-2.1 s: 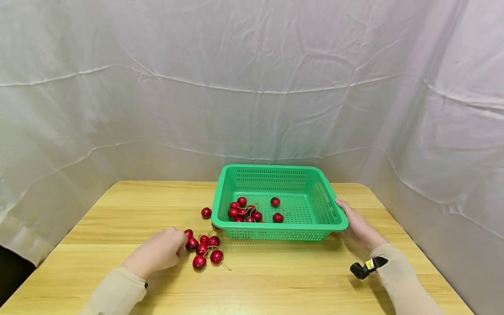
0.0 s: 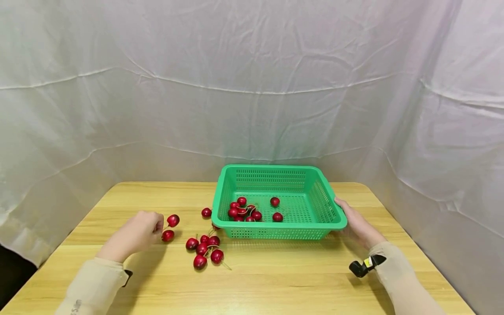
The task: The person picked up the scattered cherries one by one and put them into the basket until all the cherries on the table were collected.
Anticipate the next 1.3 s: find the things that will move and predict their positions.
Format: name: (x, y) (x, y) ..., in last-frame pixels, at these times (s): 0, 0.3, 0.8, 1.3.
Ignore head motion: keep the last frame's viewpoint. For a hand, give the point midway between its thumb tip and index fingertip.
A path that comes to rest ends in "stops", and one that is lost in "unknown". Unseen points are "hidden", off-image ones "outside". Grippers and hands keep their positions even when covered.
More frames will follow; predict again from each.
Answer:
pair of red cherries: (171, 228) (173, 221) (195, 190) hidden
left hand: (160, 232) (162, 222) (185, 192) unknown

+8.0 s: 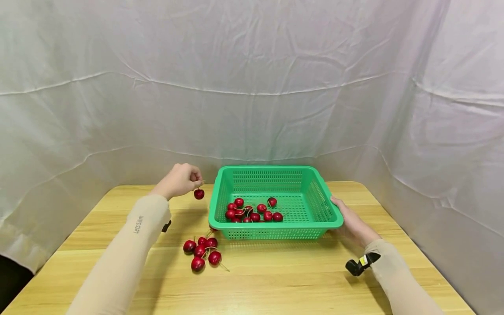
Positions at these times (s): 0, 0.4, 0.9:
dark red cherry: (199, 193) (206, 184) hidden
left hand: (203, 185) (209, 174) unknown

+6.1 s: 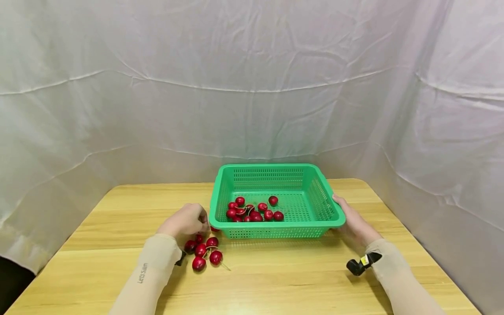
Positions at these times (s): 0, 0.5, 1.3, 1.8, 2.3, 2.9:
red cherry: (216, 230) (211, 228) (203, 228) (199, 218) (199, 187) hidden
left hand: (208, 230) (207, 227) (202, 221) (197, 212) (194, 182) unknown

